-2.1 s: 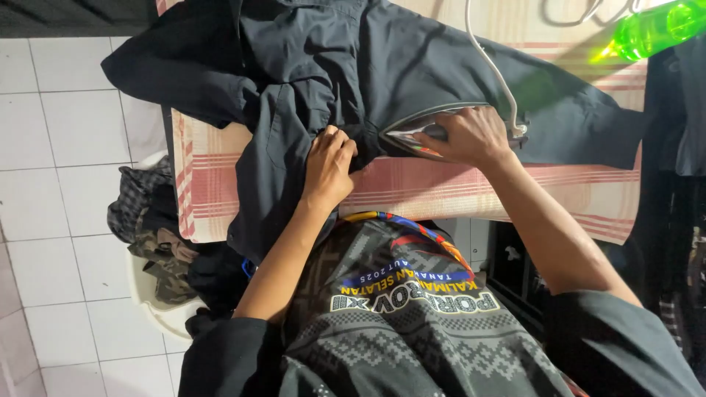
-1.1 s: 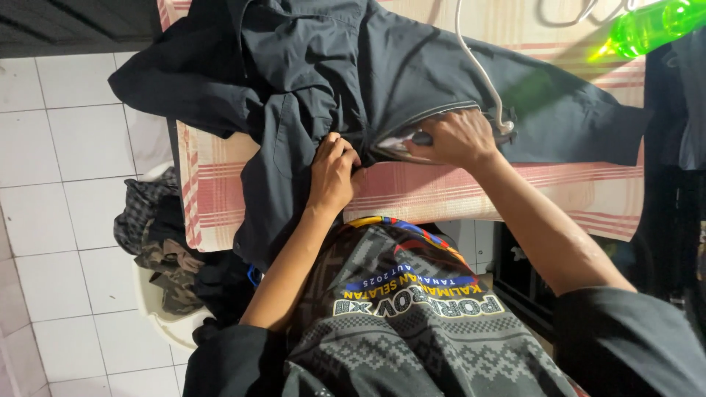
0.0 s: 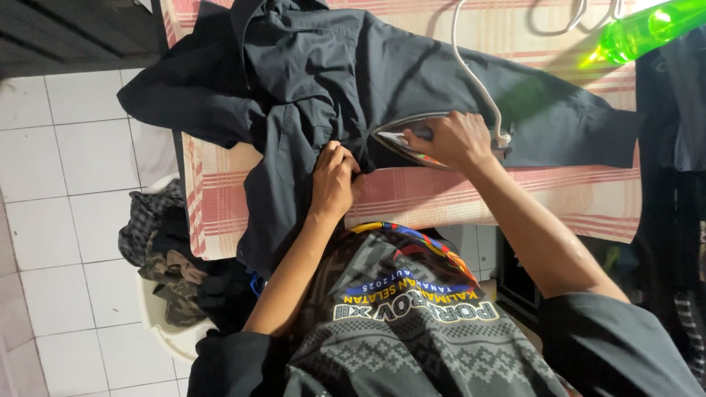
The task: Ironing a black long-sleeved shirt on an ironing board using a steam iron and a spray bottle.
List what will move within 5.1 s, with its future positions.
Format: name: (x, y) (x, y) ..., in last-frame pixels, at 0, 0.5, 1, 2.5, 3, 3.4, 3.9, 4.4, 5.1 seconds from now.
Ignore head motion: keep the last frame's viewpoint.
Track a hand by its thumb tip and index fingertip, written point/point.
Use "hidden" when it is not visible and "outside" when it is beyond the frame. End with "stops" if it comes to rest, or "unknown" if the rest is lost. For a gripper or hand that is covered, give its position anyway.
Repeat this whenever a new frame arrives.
steam iron with white cord: (441, 140) (440, 141) (398, 135) (386, 116) (388, 111) (389, 124) (397, 126) (396, 98) (395, 104)
left hand: (361, 176)/(353, 173) (360, 176)/(353, 174) (364, 171)/(356, 174) (357, 165)/(353, 167) (356, 165)/(352, 167) (359, 163)/(353, 165) (358, 163)/(352, 167) (362, 165)/(357, 165) (350, 174)/(350, 170)
right hand: (409, 138)/(428, 133) (408, 141)/(425, 132) (387, 95)/(406, 115) (373, 73)/(399, 90) (376, 62)/(398, 82) (383, 84)/(407, 98) (387, 86)/(410, 103) (384, 50)/(406, 70) (385, 53)/(404, 76)

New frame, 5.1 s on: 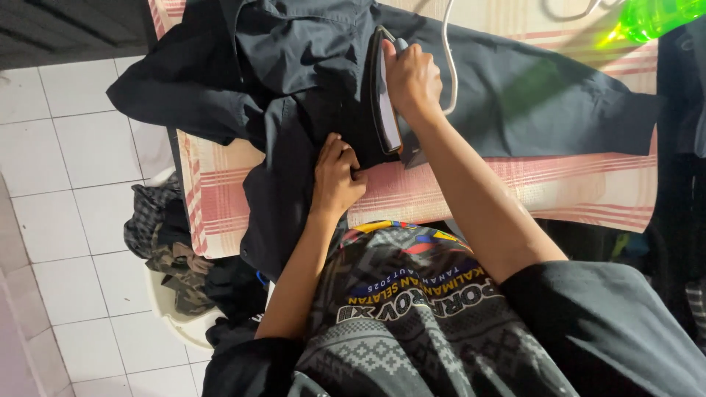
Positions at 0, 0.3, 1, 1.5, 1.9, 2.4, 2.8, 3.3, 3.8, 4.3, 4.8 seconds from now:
steam iron with white cord: (397, 96) (396, 119) (395, 106) (395, 74) (398, 63) (396, 71) (395, 84) (378, 49) (388, 121) (388, 61) (413, 110)
right hand: (386, 42)/(407, 66) (388, 74)/(408, 94) (385, 60)/(406, 77) (381, 27)/(407, 45) (379, 9)/(406, 31) (379, 13)/(402, 39) (378, 30)/(402, 58) outside/(383, 18) (371, 83)/(398, 101) (372, 3)/(397, 28) (399, 72)/(426, 86)

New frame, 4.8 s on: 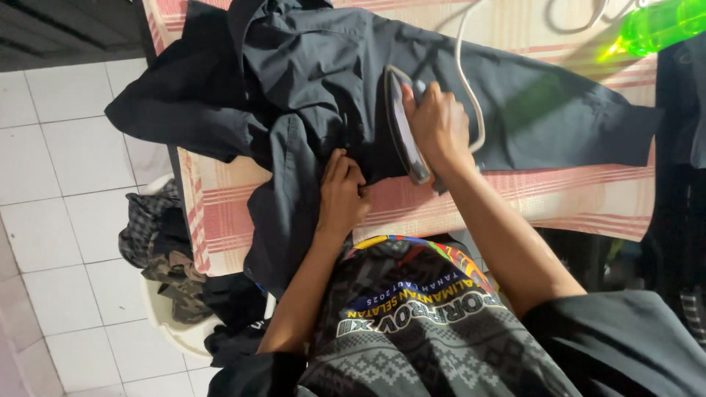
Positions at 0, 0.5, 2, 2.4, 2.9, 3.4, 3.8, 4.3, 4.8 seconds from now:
steam iron with white cord: (418, 128) (427, 120) (440, 104) (441, 102) (418, 137) (403, 103) (413, 131) (407, 132) (446, 132)
left hand: (360, 183)/(359, 187) (357, 189)/(359, 185) (364, 188)/(359, 186) (364, 188)/(359, 185) (364, 188)/(361, 190) (362, 187)/(360, 185) (410, 151)/(401, 152) (411, 114)/(379, 104) (461, 97)/(432, 111)
right hand: (404, 91)/(431, 104) (419, 73)/(442, 94) (433, 110)/(463, 87) (431, 103)/(462, 84) (417, 127)/(438, 121) (410, 93)/(421, 87) (408, 105)/(432, 96) (549, 144)/(567, 126) (603, 145)/(620, 122)

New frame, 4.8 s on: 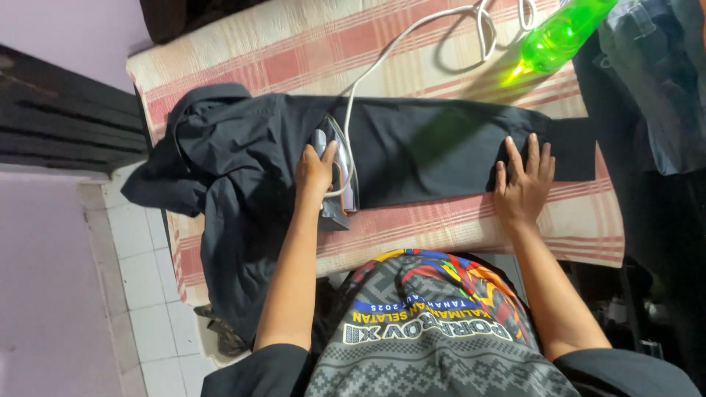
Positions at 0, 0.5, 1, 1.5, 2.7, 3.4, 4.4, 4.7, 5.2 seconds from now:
steam iron with white cord: (334, 173) (335, 155) (331, 146) (327, 179) (310, 173) (328, 175) (323, 155) (319, 151) (311, 160)
left hand: (333, 144)/(323, 157) (328, 124)/(318, 134) (320, 115)/(310, 127) (316, 154)/(303, 165) (298, 146)/(289, 156) (320, 152)/(309, 161) (323, 130)/(313, 137) (320, 122)/(309, 130) (308, 133)/(300, 142)
right hand: (501, 164)/(508, 140) (415, 161)/(412, 136) (372, 162)/(367, 136) (374, 162)/(367, 138) (373, 160)/(367, 136) (361, 162)/(360, 136) (354, 160)/(341, 139) (351, 162)/(340, 139) (364, 156)/(354, 134)

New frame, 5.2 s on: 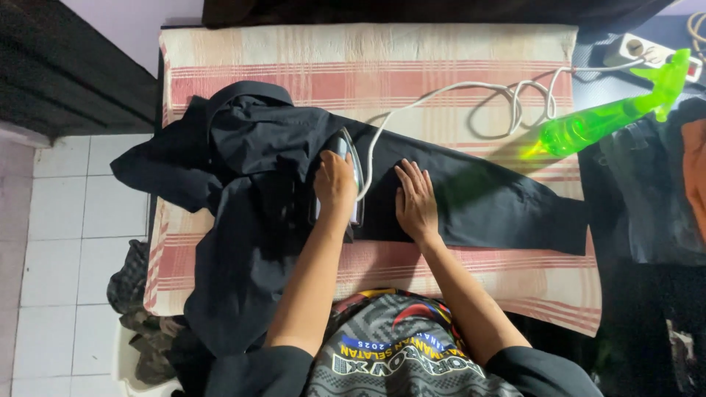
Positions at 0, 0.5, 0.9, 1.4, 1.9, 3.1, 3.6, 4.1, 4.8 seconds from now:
steam iron with white cord: (341, 182) (370, 197) (426, 195) (442, 215) (489, 201) (542, 226) (571, 222) (553, 236) (558, 228)
left hand: (346, 155)/(334, 162) (378, 172)/(362, 175) (439, 171)/(422, 172) (460, 192)/(435, 188) (510, 182)/(486, 177) (570, 224)/(537, 210) (603, 228)/(579, 212) (577, 243)/(562, 228) (586, 235)/(567, 219)
right hand: (399, 190)/(395, 168) (426, 192)/(430, 169) (478, 201)/(485, 179) (505, 210)/(520, 188) (551, 220)/(567, 198) (605, 269)/(624, 246) (611, 269)/(612, 264) (608, 275)/(619, 271) (617, 269)/(619, 267)

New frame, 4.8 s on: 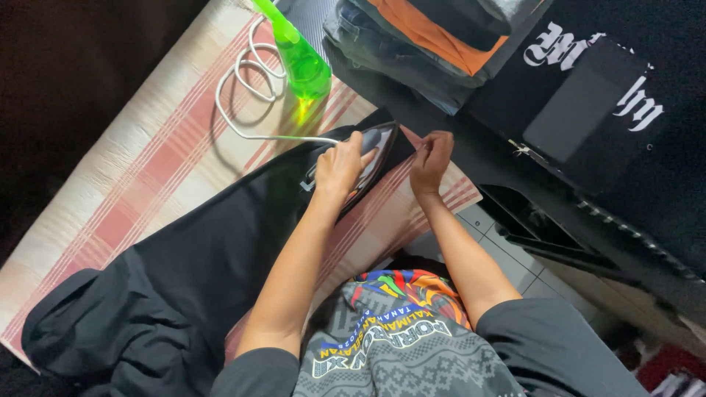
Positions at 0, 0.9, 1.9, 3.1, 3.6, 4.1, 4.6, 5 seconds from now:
steam iron with white cord: (355, 165) (305, 196) (257, 220) (141, 115) (174, 118) (179, 123) stops
black long-sleeved shirt: (181, 296) (181, 296) (181, 296) (181, 296) (181, 296) (194, 303) (232, 289) (237, 290)
left hand: (377, 152)/(357, 150) (313, 178)/(294, 181) (242, 197)/(241, 208) (222, 304)/(207, 293) (222, 303)/(209, 291) (139, 344)/(126, 336) (183, 294)/(148, 281) (161, 300)/(158, 294)
right hand: (429, 148)/(424, 148) (400, 152)/(398, 155) (304, 190)/(301, 187) (173, 120)/(172, 107) (199, 125)/(203, 119) (260, 189)/(265, 179) (373, 143)/(380, 128) (271, 215)/(267, 193)

